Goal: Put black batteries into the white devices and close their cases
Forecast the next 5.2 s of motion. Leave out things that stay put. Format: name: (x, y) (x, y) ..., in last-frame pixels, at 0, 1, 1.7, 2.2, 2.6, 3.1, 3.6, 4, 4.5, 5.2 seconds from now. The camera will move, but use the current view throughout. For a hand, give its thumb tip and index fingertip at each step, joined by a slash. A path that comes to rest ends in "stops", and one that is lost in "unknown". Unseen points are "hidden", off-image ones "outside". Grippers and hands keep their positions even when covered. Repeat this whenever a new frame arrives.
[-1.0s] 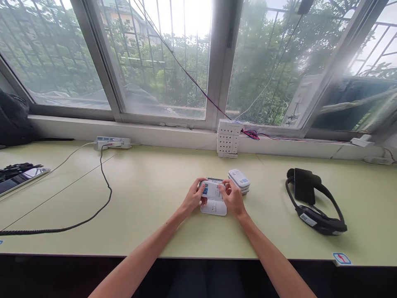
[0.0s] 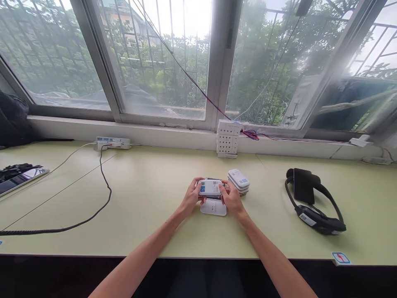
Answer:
left hand: (204, 182)/(205, 181) (204, 182)/(205, 181) (204, 183)/(206, 182) (211, 188)/(213, 191) (213, 192)/(213, 197) (211, 189)/(211, 194) stops
right hand: (220, 184)/(219, 184) (217, 187)/(217, 183) (215, 190)/(217, 184) (223, 183)/(223, 181) (223, 182)/(222, 182) (212, 192)/(217, 187) (212, 194)/(215, 187) (211, 194)/(216, 187) (211, 195)/(215, 186) (216, 188)/(217, 188)

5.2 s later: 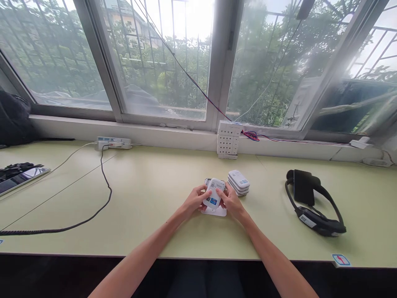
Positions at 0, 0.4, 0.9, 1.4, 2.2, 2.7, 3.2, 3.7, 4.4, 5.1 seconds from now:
white device with blue label: (213, 194) (211, 199) (210, 203) (211, 204) (211, 191) (213, 190) (213, 189) (213, 190) (222, 181) (238, 175)
left hand: (213, 190)/(213, 194) (212, 189)/(214, 190) (211, 188)/(214, 193) (212, 188)/(213, 195) (204, 182)/(205, 188) (206, 183)/(208, 187) (206, 182)/(205, 189) (206, 185)/(202, 188) (201, 180)/(202, 185) (203, 181)/(204, 188)
right hand: (216, 188)/(217, 189) (213, 192)/(213, 191) (214, 191)/(214, 194) (215, 189)/(215, 195) (219, 185)/(213, 196) (220, 184)/(209, 192) (212, 194)/(212, 187) (210, 200)/(214, 183) (221, 188)/(227, 175) (234, 180)/(242, 171)

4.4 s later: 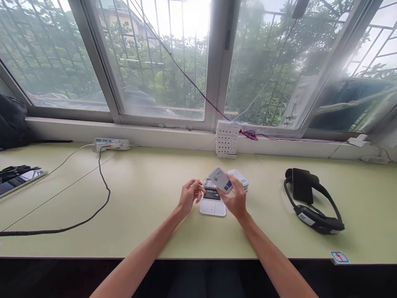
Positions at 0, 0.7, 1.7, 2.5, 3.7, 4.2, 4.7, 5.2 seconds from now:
white device with blue label: (221, 180) (237, 175) stops
right hand: (220, 188)/(226, 174) (233, 179)/(241, 171) (235, 178)/(241, 174) (222, 189)/(216, 184) (222, 192)/(219, 190) stops

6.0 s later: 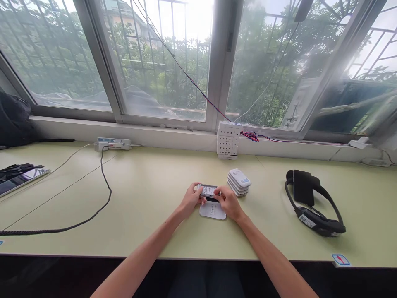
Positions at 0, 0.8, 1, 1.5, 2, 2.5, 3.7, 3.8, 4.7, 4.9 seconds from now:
open device body: (209, 191) (202, 184) (202, 184) (203, 184) (203, 184) (202, 183) (204, 185) (204, 186) (209, 188) (210, 189)
black battery: (212, 199) (211, 196) (211, 196) (211, 196) (212, 196) (213, 193) (217, 189) stops
left hand: (204, 187)/(203, 185) (194, 180)/(193, 180) (193, 180)/(194, 180) (194, 179)/(194, 179) (194, 180)/(195, 180) (193, 180)/(192, 179) (198, 181)/(196, 180) (200, 182)/(198, 180) (208, 187)/(206, 182) (208, 188)/(207, 182)
right hand: (216, 195)/(215, 195) (215, 195)/(215, 192) (214, 199)/(214, 192) (214, 199)/(215, 191) (214, 199)/(216, 191) (216, 198)/(214, 189) (220, 188)/(220, 188) stops

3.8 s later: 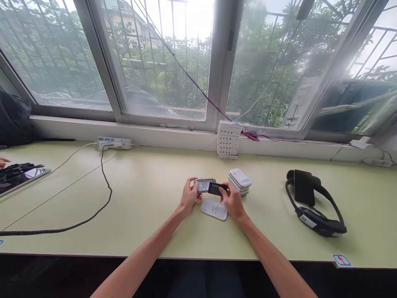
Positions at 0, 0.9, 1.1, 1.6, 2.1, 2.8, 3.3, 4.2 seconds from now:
open device body: (205, 185) (209, 188) (210, 189) stops
left hand: (200, 181)/(198, 180) (208, 187)/(206, 181) (209, 187)/(207, 182) (209, 188)/(207, 183) (209, 189)/(208, 183) (210, 191)/(209, 185) (211, 190)/(209, 184) (209, 186)/(207, 181)

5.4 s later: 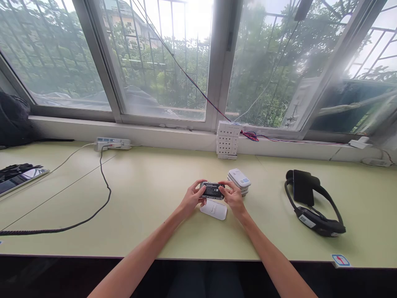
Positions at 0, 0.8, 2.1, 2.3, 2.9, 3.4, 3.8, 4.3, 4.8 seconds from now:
left hand: (207, 186)/(208, 182) (207, 186)/(206, 182) (210, 191)/(210, 189) (211, 191)/(210, 186) (215, 197)/(207, 184) (214, 194)/(208, 183) stops
right hand: (220, 187)/(218, 184) (218, 187)/(214, 186) (217, 187)/(217, 184) (215, 189)/(215, 185) (214, 193)/(212, 192) stops

